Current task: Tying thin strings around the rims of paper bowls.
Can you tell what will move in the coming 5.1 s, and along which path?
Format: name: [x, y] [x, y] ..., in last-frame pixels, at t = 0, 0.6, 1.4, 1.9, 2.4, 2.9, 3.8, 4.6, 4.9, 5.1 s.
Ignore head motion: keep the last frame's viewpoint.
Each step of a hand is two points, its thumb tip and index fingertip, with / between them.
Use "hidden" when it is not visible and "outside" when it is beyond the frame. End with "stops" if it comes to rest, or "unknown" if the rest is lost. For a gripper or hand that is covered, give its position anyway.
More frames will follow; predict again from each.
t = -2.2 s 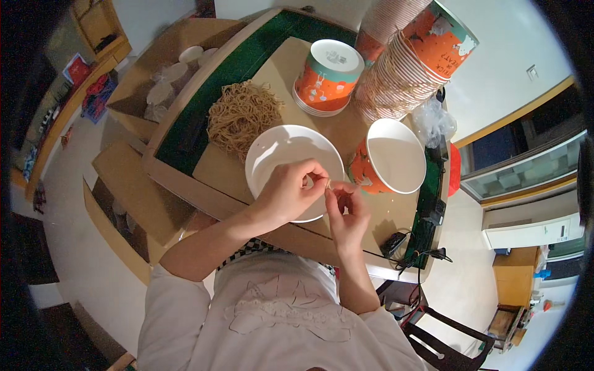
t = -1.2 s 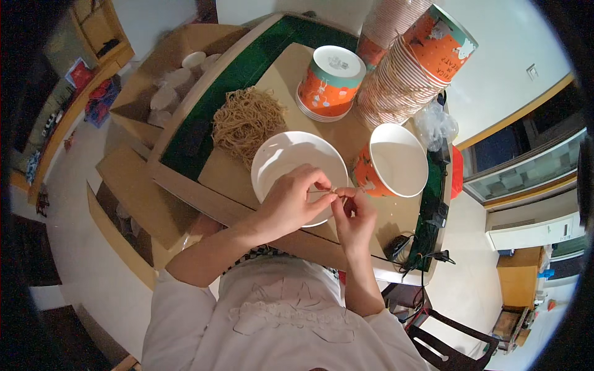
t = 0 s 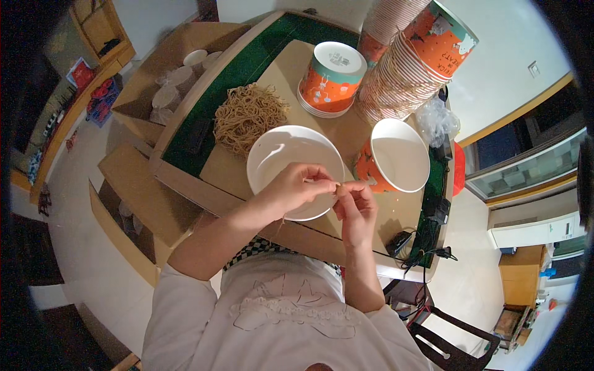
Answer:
orange paper bowl with white inside: [294, 167] [294, 167] [296, 166] [296, 168] [291, 179] [298, 174] [303, 172] [299, 169] stops
thin tan string: [332, 185] [332, 184] [334, 183] [342, 195] [334, 189] [325, 197] [339, 206] [334, 192] stops
left hand: [332, 187]/[332, 188] [330, 187]/[331, 184] [330, 187]/[331, 183] [324, 190]/[320, 188] [332, 180]/[331, 187] [331, 192]/[331, 201] [337, 202]/[337, 202] [334, 196]/[331, 193] stops
right hand: [340, 192]/[341, 190] [339, 193]/[340, 188] [338, 192]/[342, 189] [359, 194]/[364, 193] [341, 206]/[344, 201] [342, 197]/[340, 193] [345, 216]/[344, 213] [343, 199]/[342, 193] stops

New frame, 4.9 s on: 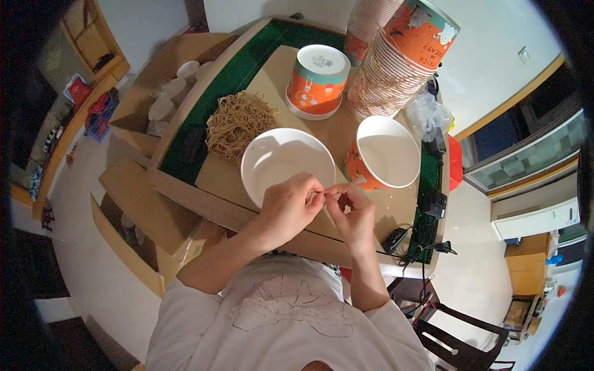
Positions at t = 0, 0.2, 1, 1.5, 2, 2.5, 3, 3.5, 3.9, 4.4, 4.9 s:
thin tan string: [322, 192] [325, 194] [330, 191] [329, 190] [333, 189] [331, 182] [323, 186] [329, 184] [325, 188] [315, 182] [315, 178]
left hand: [320, 196]/[317, 191] [322, 197]/[319, 192] [327, 195]/[325, 191] [328, 197]/[326, 192] [328, 194]/[324, 192] [329, 187]/[326, 184] [324, 177]/[320, 176] [324, 188]/[320, 185] [324, 190]/[323, 192] [307, 167]/[307, 167] [308, 168]/[306, 166]
right hand: [330, 198]/[331, 194] [332, 199]/[333, 194] [335, 197]/[336, 189] [336, 193]/[339, 190] [347, 186]/[349, 182] [333, 193]/[337, 185] [325, 196]/[329, 193] [330, 193]/[334, 188] [332, 201]/[331, 191] [329, 198]/[328, 191] [324, 199]/[326, 192]

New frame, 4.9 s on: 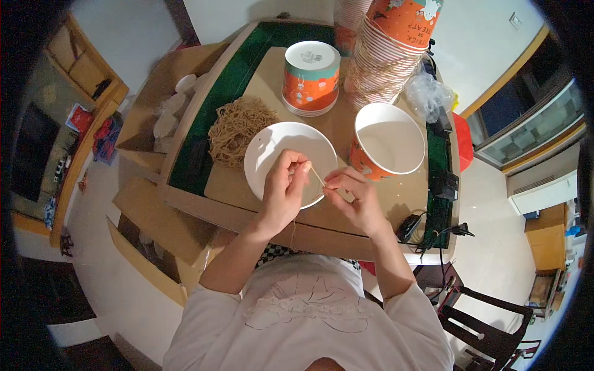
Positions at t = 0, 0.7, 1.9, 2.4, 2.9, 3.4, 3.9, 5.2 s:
orange paper bowl with white inside: [291, 166] [305, 186] [310, 166] [306, 168] [315, 152] [311, 151] [308, 154] [306, 151]
thin tan string: [316, 175] [292, 161] [287, 151] [275, 181] [291, 193] [297, 201] [291, 210] [321, 197]
left hand: [308, 166]/[306, 164] [260, 185]/[261, 180] [255, 175]/[270, 181] [261, 209]/[277, 204] [293, 217]/[304, 213] [303, 219]/[314, 220] [284, 220]/[286, 213] [330, 177]/[336, 171]
right hand: [329, 194]/[329, 188] [359, 191]/[356, 190] [324, 113]/[321, 108] [292, 226]/[289, 216] [297, 236]/[294, 226] [342, 207]/[337, 202] [357, 206]/[358, 203] [342, 186]/[345, 186]

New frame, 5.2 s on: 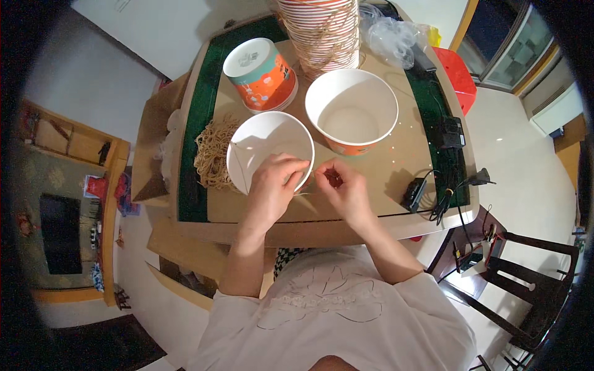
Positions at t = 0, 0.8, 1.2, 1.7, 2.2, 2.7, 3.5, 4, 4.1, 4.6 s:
orange paper bowl with white inside: [270, 153] [270, 153] [274, 165] [284, 144] [270, 154] [265, 171] [262, 169] [266, 169] stops
thin tan string: [299, 194] [301, 187] [301, 170] [247, 136] [295, 192] [298, 183] [300, 184] [240, 165] [231, 169] [237, 171]
left hand: [300, 172]/[305, 163] [301, 165]/[300, 160] [297, 155]/[295, 155] [282, 208]/[279, 205] [295, 202]/[289, 203] [292, 184]/[290, 181] [287, 197]/[293, 192] [299, 194]/[296, 189] [300, 194]/[295, 190] [305, 198]/[301, 195]
right hand: [319, 175]/[322, 174] [314, 182]/[316, 170] [312, 161]/[312, 154] [304, 166]/[307, 167] [300, 173]/[301, 167] [307, 188]/[308, 182] [305, 175]/[303, 172] [307, 177]/[305, 175] [305, 179]/[303, 176] [311, 182]/[310, 179]

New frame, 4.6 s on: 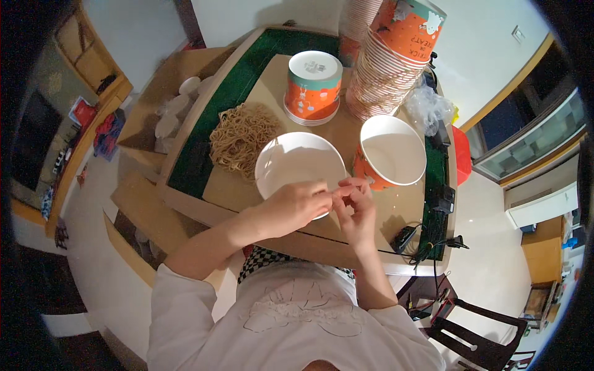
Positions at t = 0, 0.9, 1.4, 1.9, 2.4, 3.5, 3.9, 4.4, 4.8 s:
orange paper bowl with white inside: [300, 173] [291, 174] [290, 173] [289, 173] [286, 172] stops
thin tan string: [271, 161] [320, 201] [325, 199] [267, 169] [264, 168] stops
left hand: [329, 211]/[326, 206] [327, 189]/[324, 196] [323, 196]/[326, 196] [324, 195]/[326, 196] [321, 192]/[324, 196] [323, 196]/[325, 193] [323, 189]/[323, 189] [321, 186]/[320, 185] [320, 187]/[317, 183]

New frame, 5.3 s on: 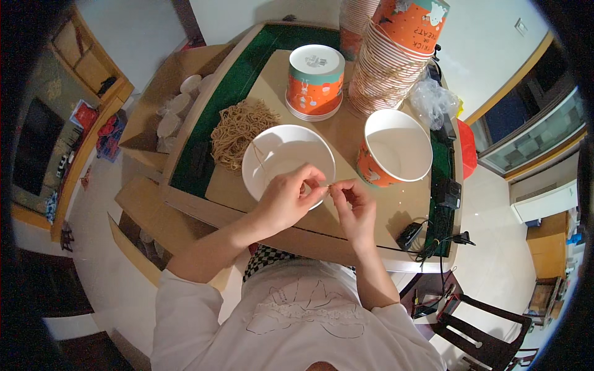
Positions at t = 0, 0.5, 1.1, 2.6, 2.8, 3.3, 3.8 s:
thin tan string: [263, 163] [263, 166] [261, 164] [259, 158] [325, 176] [330, 168] [330, 186]
left hand: [322, 189]/[319, 180] [324, 191]/[324, 185] [326, 186]/[324, 180] [317, 183]/[318, 181] [314, 186]/[315, 184] [322, 180]/[325, 173] [322, 172]/[324, 177]
right hand: [334, 191]/[334, 188] [339, 192]/[342, 191] [337, 192]/[339, 192] [327, 183]/[323, 179] [327, 164]/[326, 165] [328, 161]/[327, 164] [330, 181]/[331, 172]

